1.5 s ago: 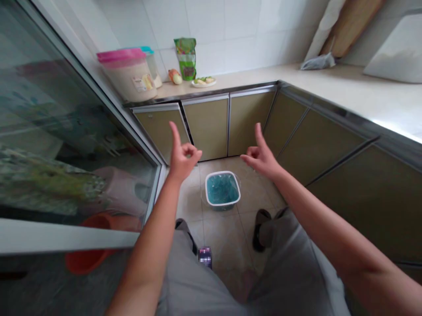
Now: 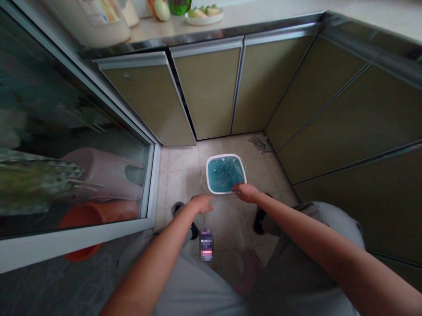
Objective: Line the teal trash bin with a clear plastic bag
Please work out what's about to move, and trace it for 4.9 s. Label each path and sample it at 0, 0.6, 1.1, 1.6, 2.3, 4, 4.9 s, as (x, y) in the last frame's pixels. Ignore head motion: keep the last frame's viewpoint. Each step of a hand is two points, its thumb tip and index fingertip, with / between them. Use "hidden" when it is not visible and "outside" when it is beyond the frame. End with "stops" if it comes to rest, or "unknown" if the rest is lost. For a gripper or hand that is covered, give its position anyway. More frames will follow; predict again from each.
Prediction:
white hinged bin rim: (226, 174) (224, 173) (222, 170) (218, 151) (220, 140) stops
clear plastic bag: (226, 175) (226, 175) (226, 175) (226, 175) (226, 175) (225, 173) (256, 224)
left hand: (214, 208)/(214, 198) (216, 211)/(216, 197) (214, 210)/(215, 192) (212, 208)/(213, 193) (213, 208)/(213, 193) (200, 176)/(200, 179) (181, 212)/(174, 219)
right hand: (237, 193)/(232, 192) (236, 192)/(233, 191) (238, 182)/(234, 179) (234, 145)/(234, 144) (236, 142)/(230, 125) (248, 163)/(248, 166) (329, 199)/(332, 206)

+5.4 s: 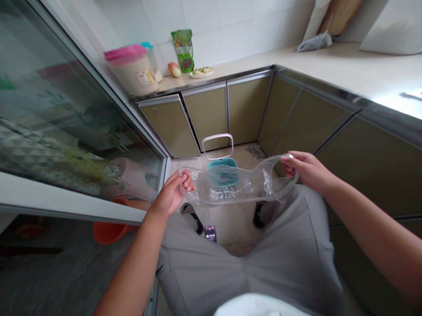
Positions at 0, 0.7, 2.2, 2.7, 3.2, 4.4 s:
white hinged bin rim: (218, 147) (218, 147) (218, 147) (218, 146) (218, 158) (223, 170)
clear plastic bag: (234, 185) (233, 200) (226, 198) stops
left hand: (188, 175)/(189, 176) (207, 177)/(209, 176) (207, 173)/(206, 172) (206, 174)/(206, 172) (206, 174)/(206, 172) (215, 180)/(208, 185)
right hand: (280, 157)/(290, 168) (253, 164)/(262, 169) (246, 173)/(247, 166) (227, 135)/(225, 129) (229, 156)/(230, 157) (242, 186)/(250, 193)

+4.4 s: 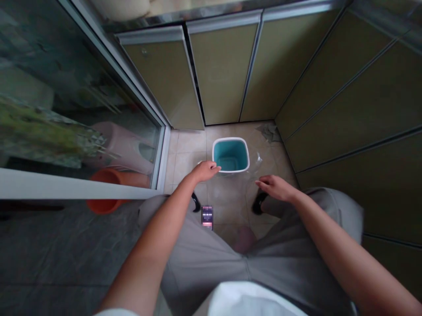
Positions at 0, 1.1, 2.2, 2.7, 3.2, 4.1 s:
left hand: (221, 168)/(212, 173) (148, 72)/(190, 117) (200, 160)/(198, 163) (206, 169)/(206, 169) stops

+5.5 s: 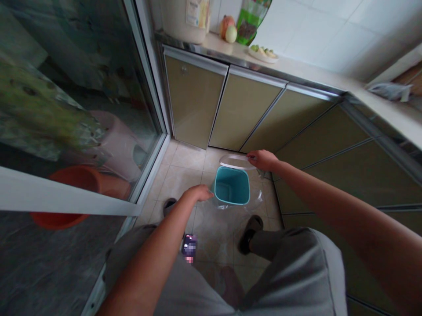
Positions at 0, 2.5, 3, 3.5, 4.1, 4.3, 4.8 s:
clear plastic bag: (226, 218) (237, 231) outside (256, 295) (293, 230) (289, 210) (284, 180)
left hand: (214, 195)/(207, 200) (201, 190)/(196, 198) unknown
right hand: (249, 160)/(247, 157) (311, 222)/(304, 224) unknown

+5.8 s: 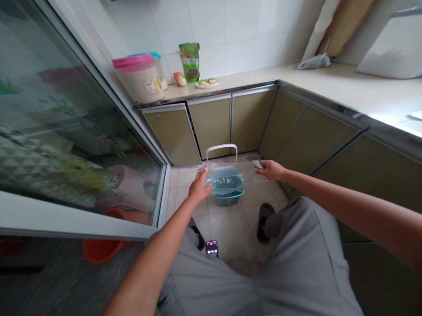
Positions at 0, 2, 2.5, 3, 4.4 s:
clear plastic bag: (228, 177) (220, 164) (225, 173) (227, 180) (228, 183)
left hand: (211, 185)/(208, 167) (208, 162)/(210, 163) (212, 174)/(212, 172) (208, 176)/(210, 172) (212, 189)/(214, 186)

